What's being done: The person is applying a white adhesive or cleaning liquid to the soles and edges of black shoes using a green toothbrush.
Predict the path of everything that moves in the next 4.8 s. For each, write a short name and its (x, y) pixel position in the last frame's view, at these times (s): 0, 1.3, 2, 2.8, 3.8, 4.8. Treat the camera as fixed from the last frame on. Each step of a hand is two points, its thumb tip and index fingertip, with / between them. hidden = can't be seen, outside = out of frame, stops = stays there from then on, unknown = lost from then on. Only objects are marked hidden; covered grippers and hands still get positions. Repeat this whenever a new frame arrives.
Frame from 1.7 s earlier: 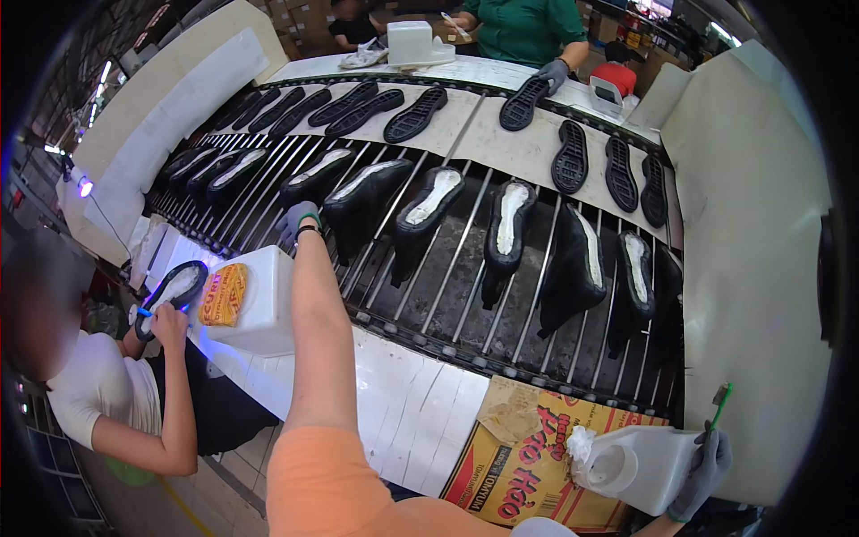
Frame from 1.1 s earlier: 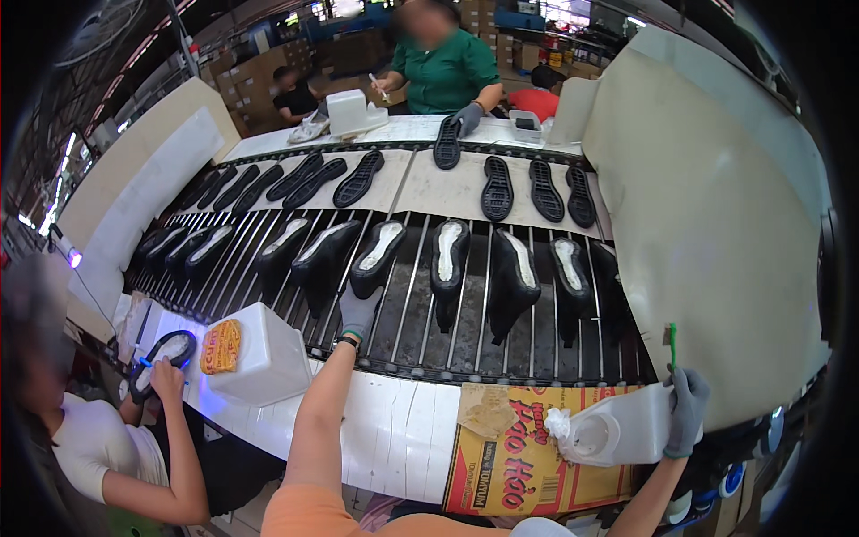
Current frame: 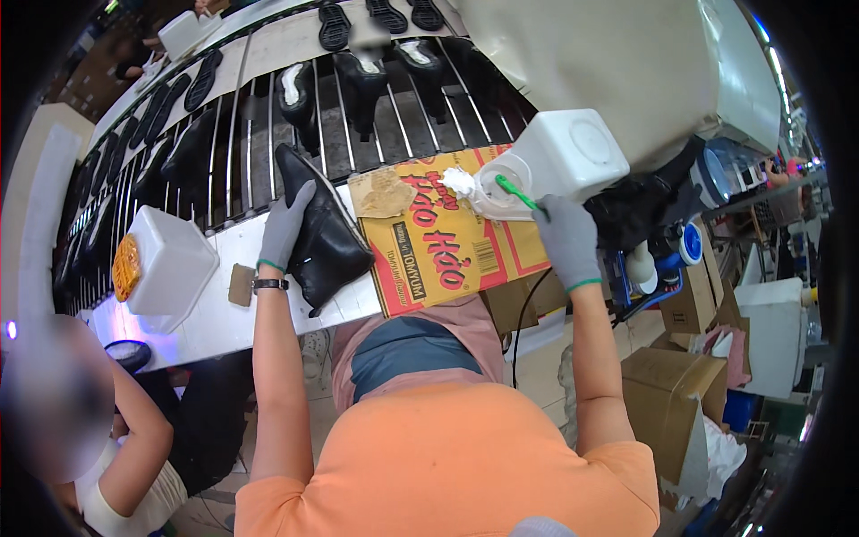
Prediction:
green toothbrush: (517, 193) (477, 167) (404, 250) (402, 225) (394, 332) (333, 138)
black ankle boot: (322, 235) (371, 296) (408, 293) (409, 288) (409, 299) (394, 218)
left hand: (301, 185)/(299, 190) (389, 288)/(351, 252) (384, 289)/(349, 292) (378, 288)/(348, 283) (388, 325)/(357, 261) (349, 265)/(372, 218)
right hand: (538, 211)/(545, 210) (486, 202)/(470, 188) (431, 268)/(426, 255) (432, 234)/(432, 233) (421, 326)/(400, 305) (382, 135)/(381, 118)

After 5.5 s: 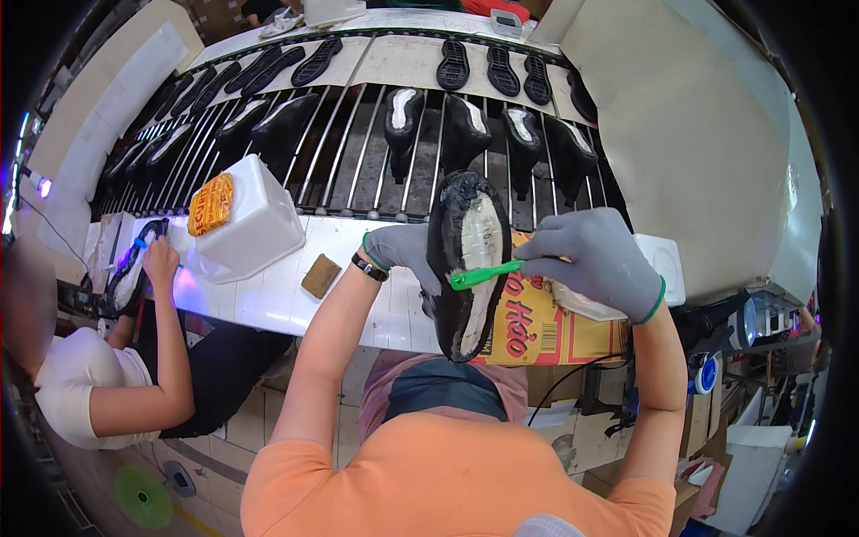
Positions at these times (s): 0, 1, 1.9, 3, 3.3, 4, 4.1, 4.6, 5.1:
green toothbrush: (486, 274) (584, 290) (515, 283) (481, 215) (489, 265) (483, 286) (479, 332) (474, 328) (492, 320)
black ankle boot: (468, 264) (409, 259) (455, 278) (457, 281) (455, 281) (452, 280) (452, 281) (450, 281) (444, 295)
left hand: (437, 301)/(481, 254) (370, 220)/(402, 212) (430, 242)/(449, 245) (437, 244)/(450, 259) (434, 242)/(451, 253) (437, 245)/(447, 253) (434, 245)/(449, 252) (433, 242)/(448, 251) (416, 247)/(439, 252)
right hand: (535, 266)/(536, 256) (590, 306)/(594, 308) (534, 303)/(530, 289) (514, 228)/(511, 218) (521, 270)/(516, 259) (517, 299)/(514, 286) (514, 339)/(509, 325) (511, 333)/(509, 318) (522, 327)/(520, 326)

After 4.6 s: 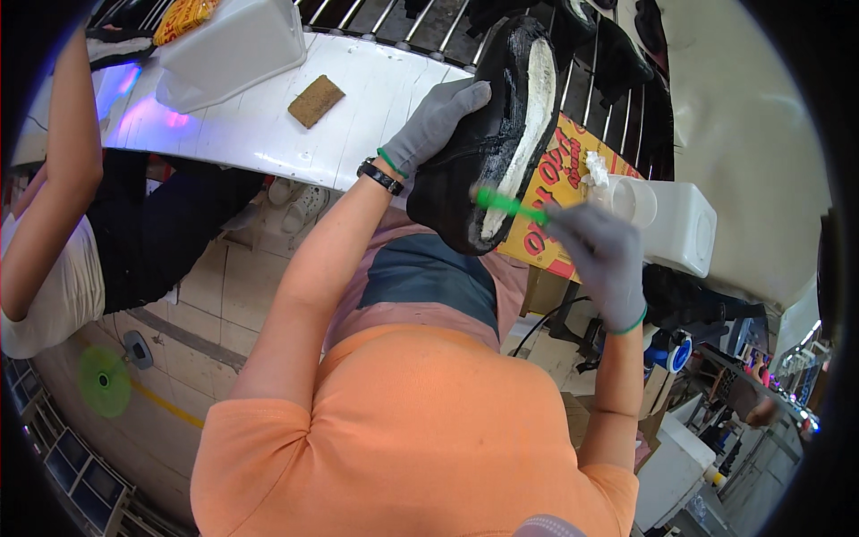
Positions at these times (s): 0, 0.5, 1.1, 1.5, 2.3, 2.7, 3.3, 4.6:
green toothbrush: (511, 205) (534, 204) (528, 179) (545, 250) (553, 253) (567, 260) (563, 253) (723, 180)
black ankle boot: (489, 140) (474, 156) (475, 189) (484, 203) (487, 282) (490, 264) (486, 205) (428, 133)
left hand: (485, 85)/(494, 106) (458, 86)/(480, 105) (463, 111)/(486, 135) (494, 121)/(514, 146) (525, 259)/(545, 258) (538, 256)/(557, 249) (511, 120)/(523, 145) (412, 216)/(406, 143)
right hand: (557, 228)/(560, 208) (570, 225)/(564, 223) (569, 201)/(567, 195) (586, 258)/(583, 241) (586, 249)/(577, 228) (598, 262)/(590, 236) (602, 274)/(603, 251) (715, 200)/(706, 199)

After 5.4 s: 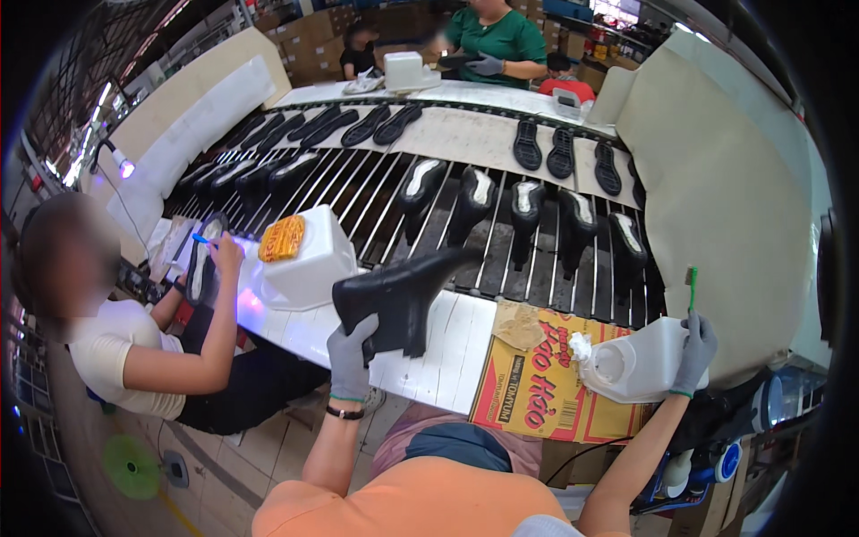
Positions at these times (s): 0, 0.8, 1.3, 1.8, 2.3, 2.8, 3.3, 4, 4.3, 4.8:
green toothbrush: (693, 291) (700, 301) (700, 302) (701, 303) (693, 298) (704, 294) (611, 375) (615, 380) (627, 364) (491, 423)
black ankle boot: (396, 298) (377, 187) (379, 177) (368, 180) stops
black ankle boot: (471, 205) (471, 205) (471, 205) (471, 205) (443, 197) (455, 338) (466, 348) (411, 359) (460, 384) (480, 396)
left hand: (374, 316)/(372, 315) (371, 214)/(355, 208) (377, 198)/(355, 195) (399, 196)/(367, 204) (447, 214)/(430, 203) (389, 349)/(394, 342) (491, 328)/(473, 314) (448, 380)/(444, 357) (482, 405)/(483, 371) (491, 405)/(476, 380)
right hand: (693, 314)/(686, 322) (700, 322)/(692, 332) (701, 323)/(693, 332) (701, 325)/(693, 332) (693, 321)/(687, 329) (698, 322)/(700, 314) (615, 396)/(618, 396) (615, 398)/(607, 397) (627, 376)/(616, 360) (507, 437)/(509, 420)

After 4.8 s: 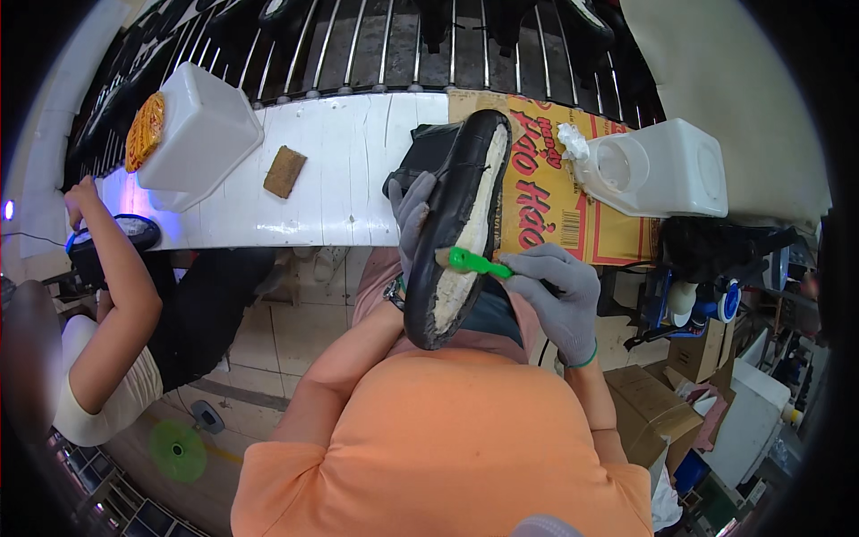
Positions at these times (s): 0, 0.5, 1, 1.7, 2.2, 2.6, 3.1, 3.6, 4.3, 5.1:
green toothbrush: (481, 264) (512, 167) (517, 164) (510, 197) (497, 208) (479, 279) (509, 192) (518, 275) (580, 88) (522, 191)
black ankle boot: (454, 226) (459, 227) (464, 227) (462, 226) (458, 227) (454, 220) (460, 223) (477, 237) (499, 168) (444, 116)
left hand: (472, 234)/(444, 206) (472, 227)/(433, 210) (464, 216)/(436, 209) (467, 217)/(437, 200) (470, 218)/(435, 187) (472, 216)/(426, 171) (480, 214)/(449, 165) (483, 283)/(500, 176) (463, 226)/(503, 175) (418, 172)/(449, 124)
right hand: (507, 282)/(506, 257) (529, 197)/(530, 189) (546, 189)/(543, 183) (535, 229)/(534, 217) (519, 253)/(514, 231) (527, 275)/(522, 263) (539, 242)/(538, 222) (550, 301)/(555, 268) (640, 133)/(650, 107) (567, 207)/(568, 193)

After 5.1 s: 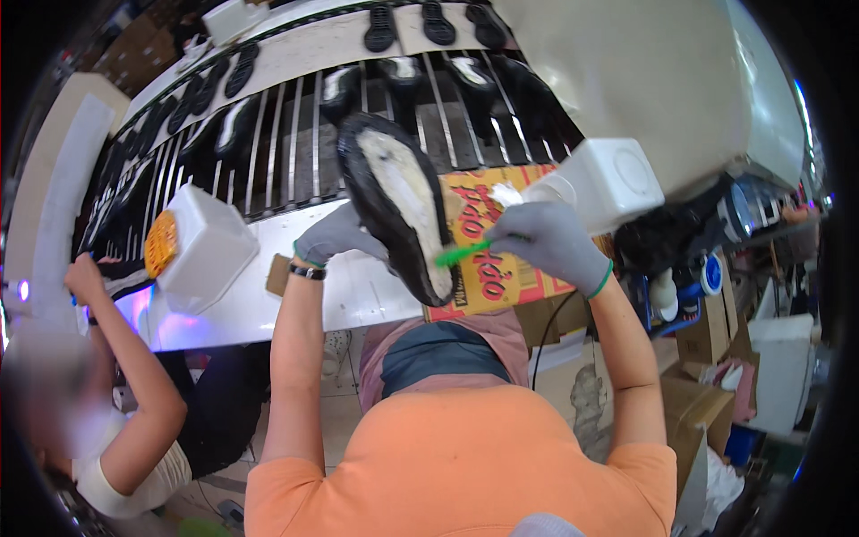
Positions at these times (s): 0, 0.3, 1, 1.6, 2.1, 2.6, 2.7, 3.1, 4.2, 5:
green toothbrush: (463, 252) (559, 214) (557, 231) (467, 266) (427, 195) (454, 233) (465, 248) (499, 344) (504, 329) (481, 297)
black ankle boot: (395, 208) (392, 253) (418, 295) (438, 295) (442, 297) (443, 299) (444, 300) (442, 301) (446, 299) (458, 345)
left hand: (382, 258)/(399, 214) (352, 231)/(389, 218) (374, 262)/(426, 254) (399, 263)/(421, 257) (416, 266)/(428, 258) (414, 268)/(432, 264) (413, 269)/(433, 264) (408, 268)/(431, 269) (418, 239)/(451, 248) (495, 337)/(514, 317)
right hand: (502, 253)/(501, 242) (575, 229)/(580, 228) (565, 237)/(554, 239) (497, 269)/(488, 259) (454, 198)/(458, 193) (482, 231)/(479, 224) (493, 245)/(491, 238) (522, 328)/(519, 320) (531, 317)/(524, 307) (503, 283)/(490, 272)

